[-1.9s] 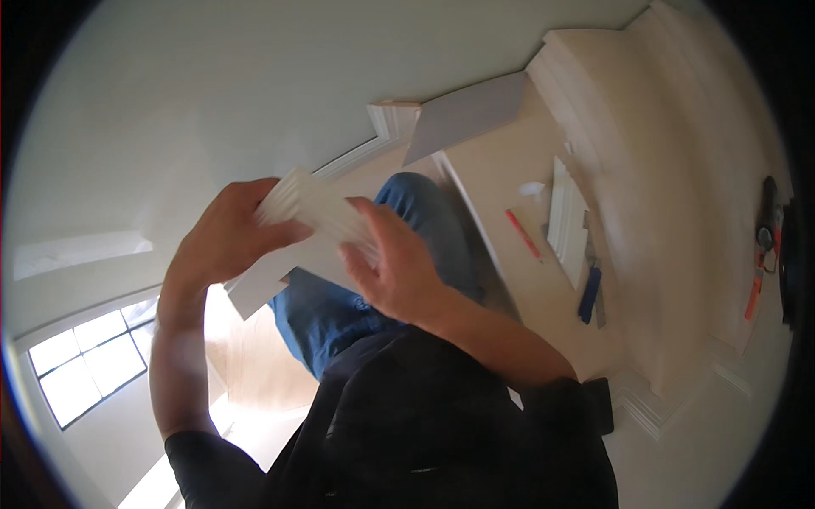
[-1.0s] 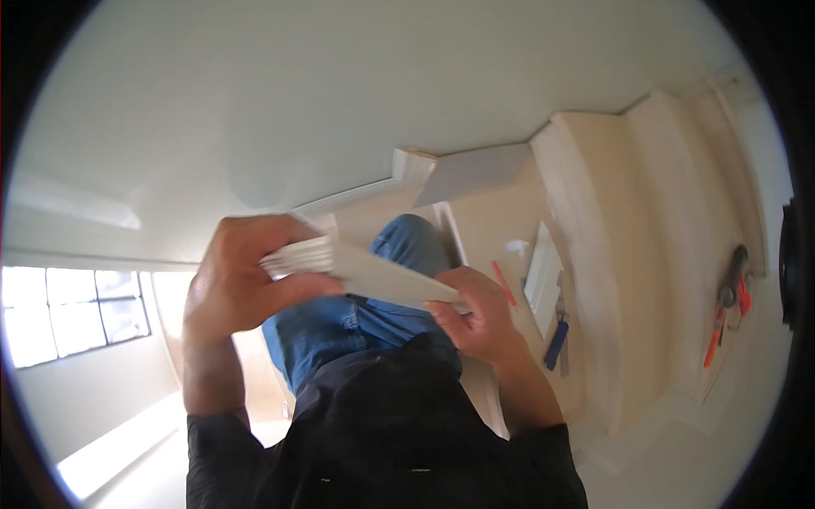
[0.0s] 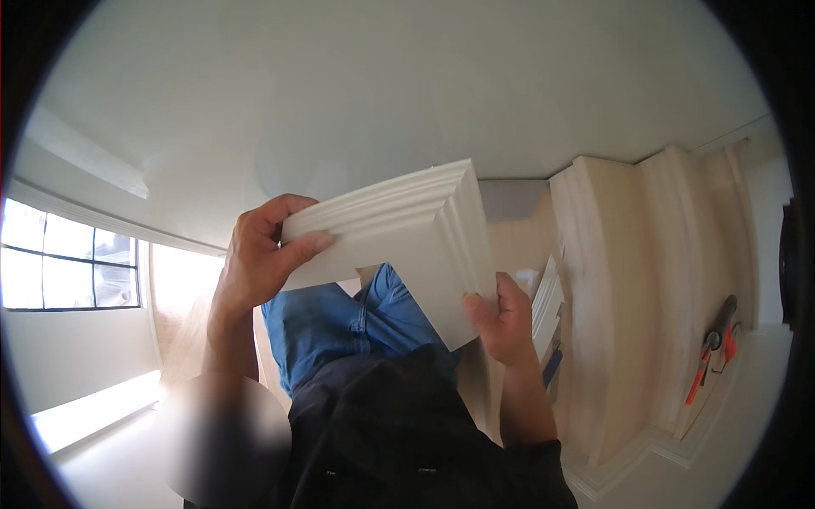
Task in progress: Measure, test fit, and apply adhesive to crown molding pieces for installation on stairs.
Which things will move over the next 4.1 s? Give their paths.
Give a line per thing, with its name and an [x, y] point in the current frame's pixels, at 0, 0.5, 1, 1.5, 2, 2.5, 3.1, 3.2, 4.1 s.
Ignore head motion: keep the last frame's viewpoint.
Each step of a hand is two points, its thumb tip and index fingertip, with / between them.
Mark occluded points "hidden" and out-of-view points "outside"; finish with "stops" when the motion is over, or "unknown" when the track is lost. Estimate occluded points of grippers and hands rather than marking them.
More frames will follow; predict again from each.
L-shaped white molding piece with gray back: [414, 232] [439, 205] [445, 207] [383, 241] [206, 338] [226, 311] [231, 290] [242, 292] [273, 247]
black caulking gun with orange handle: [713, 338] [713, 338] [713, 338] [713, 338] [713, 338] [713, 338] [713, 338] [713, 338] [756, 367]
left hand: [328, 237]/[321, 219] [319, 241]/[322, 213] [324, 237]/[326, 211] [272, 263]/[206, 222] [297, 386]/[213, 246] [316, 381]/[227, 256] [279, 404]/[255, 234] [298, 398]/[278, 235] [299, 389]/[247, 229]
right hand: [467, 298]/[470, 285] [491, 280]/[490, 265] [494, 281]/[493, 263] [451, 300]/[464, 278] [329, 336]/[310, 321] [328, 338]/[327, 315] [681, 367]/[706, 372] [695, 370]/[719, 373] [729, 390]/[731, 380]

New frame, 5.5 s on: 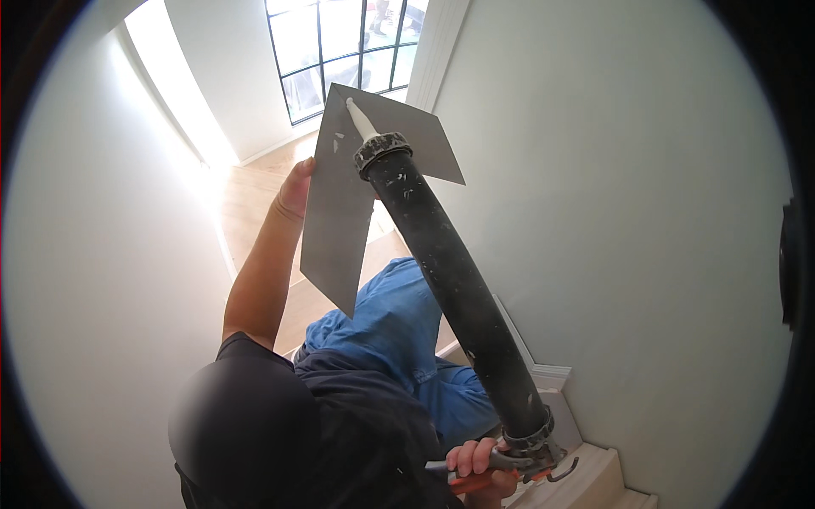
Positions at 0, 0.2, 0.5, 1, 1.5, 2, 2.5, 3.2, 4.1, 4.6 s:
L-shaped white molding piece with gray back: [341, 178] [342, 179] [345, 175] [343, 172] [348, 168] [350, 165] [351, 163] [349, 160] [350, 161] [336, 165]
black caulking gun with orange handle: [456, 293] [453, 292] [451, 291] [456, 292] [468, 295] [483, 302] [494, 312] [503, 317] [525, 330] [448, 299]
left hand: [303, 160]/[346, 157] [301, 160]/[345, 155] [309, 161]/[349, 155] [305, 159]/[347, 151] [306, 158]/[371, 148] [306, 160]/[373, 148] [307, 159]/[373, 147] [305, 160]/[369, 145] [312, 159]/[369, 147] [300, 155]/[341, 148]
right hand: [500, 476]/[485, 460] [489, 476]/[475, 469] [488, 485]/[475, 464] [487, 470]/[471, 468] [491, 471]/[496, 437] [496, 469]/[500, 436] [507, 466]/[488, 461] [505, 466]/[500, 443] [491, 479]/[495, 471] [490, 465]/[477, 462]

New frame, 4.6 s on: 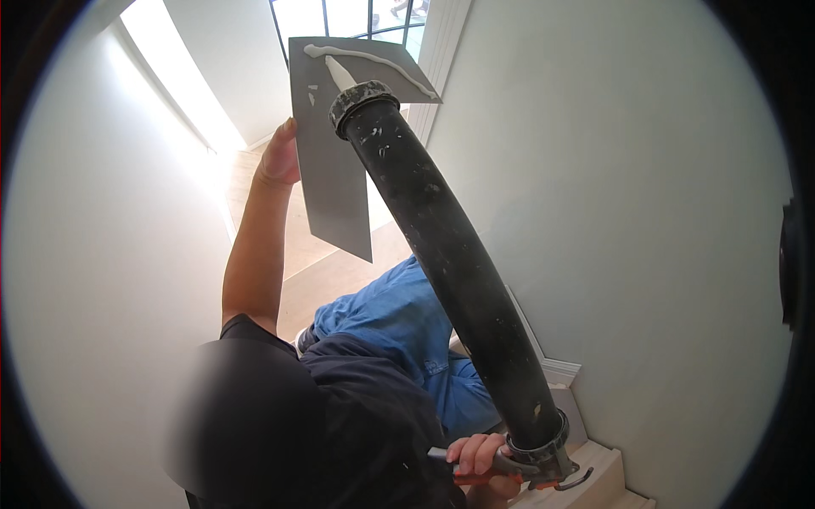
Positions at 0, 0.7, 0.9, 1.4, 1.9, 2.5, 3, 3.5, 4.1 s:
L-shaped white molding piece with gray back: [325, 127] [317, 113] [317, 104] [307, 94] [295, 84] [288, 90] [283, 94] [279, 95] [282, 105]
black caulking gun with orange handle: [456, 274] [435, 290] [423, 286] [419, 302] [417, 301] [422, 322] [425, 332] [425, 336] [425, 341]
left hand: [283, 120]/[330, 109] [283, 105]/[338, 92] [278, 96]/[346, 83] [264, 93]/[330, 73] [253, 79]/[314, 56] [243, 82]/[305, 55] [235, 82]/[297, 54] [231, 81]/[291, 51] [217, 118]/[295, 56]
right hand: [502, 471]/[487, 466] [472, 464]/[465, 462] [468, 460]/[456, 457] [469, 466]/[461, 470] [471, 458]/[462, 461] [480, 470]/[471, 472] [481, 477]/[472, 479] unknown

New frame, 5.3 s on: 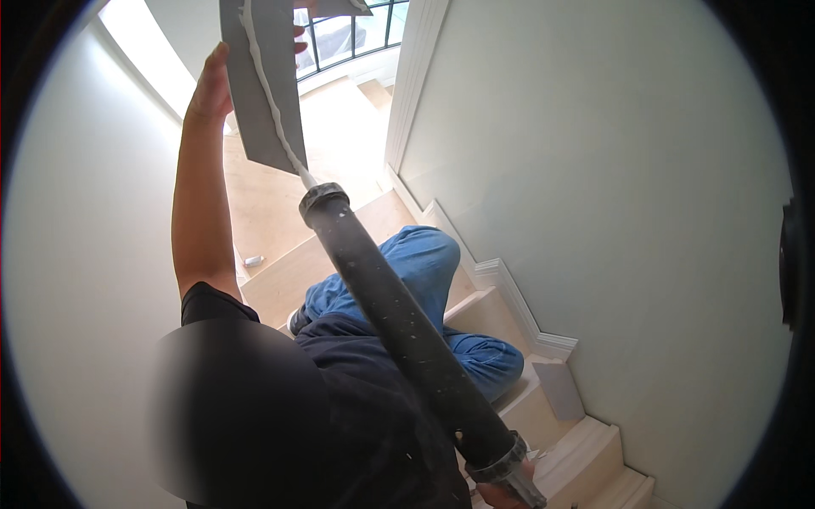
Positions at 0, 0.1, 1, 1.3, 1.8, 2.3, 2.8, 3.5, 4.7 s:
L-shaped white molding piece with gray back: [261, 51] [278, 47] outside [532, 24] [551, 117] [635, 243] [661, 334] [655, 312] [639, 435]
black caulking gun with orange handle: [407, 333] [407, 342] [534, 488] hidden outside outside stops
left hand: [226, 44]/[288, 19] [233, 46]/[296, 21] [510, 99]/[598, 126] [553, 117]/[619, 166] [511, 92]/[564, 106] [588, 213]/[645, 237] [650, 316]/[661, 333] [627, 294]/[657, 311] [620, 448]/[638, 412]
right hand: [497, 498]/[497, 486] [479, 495]/[483, 476] outside unknown

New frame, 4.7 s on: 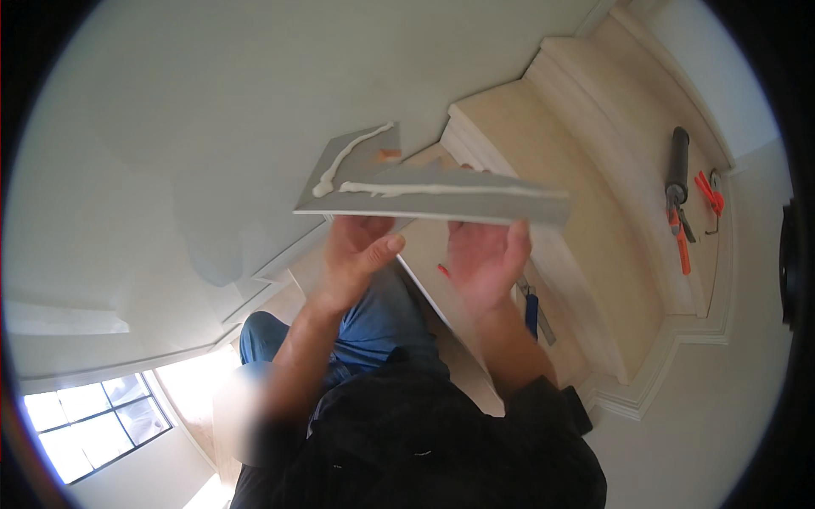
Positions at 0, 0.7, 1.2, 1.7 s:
L-shaped white molding piece with gray back: [388, 188] [450, 109] [451, 103] [455, 104]
left hand: [381, 237]/[372, 179] [400, 149]/[381, 136] [416, 136]/[404, 139] [417, 136]/[405, 141]
right hand: [525, 219]/[493, 170] [513, 71]/[486, 102] [494, 67]/[474, 95] [492, 65]/[474, 88]

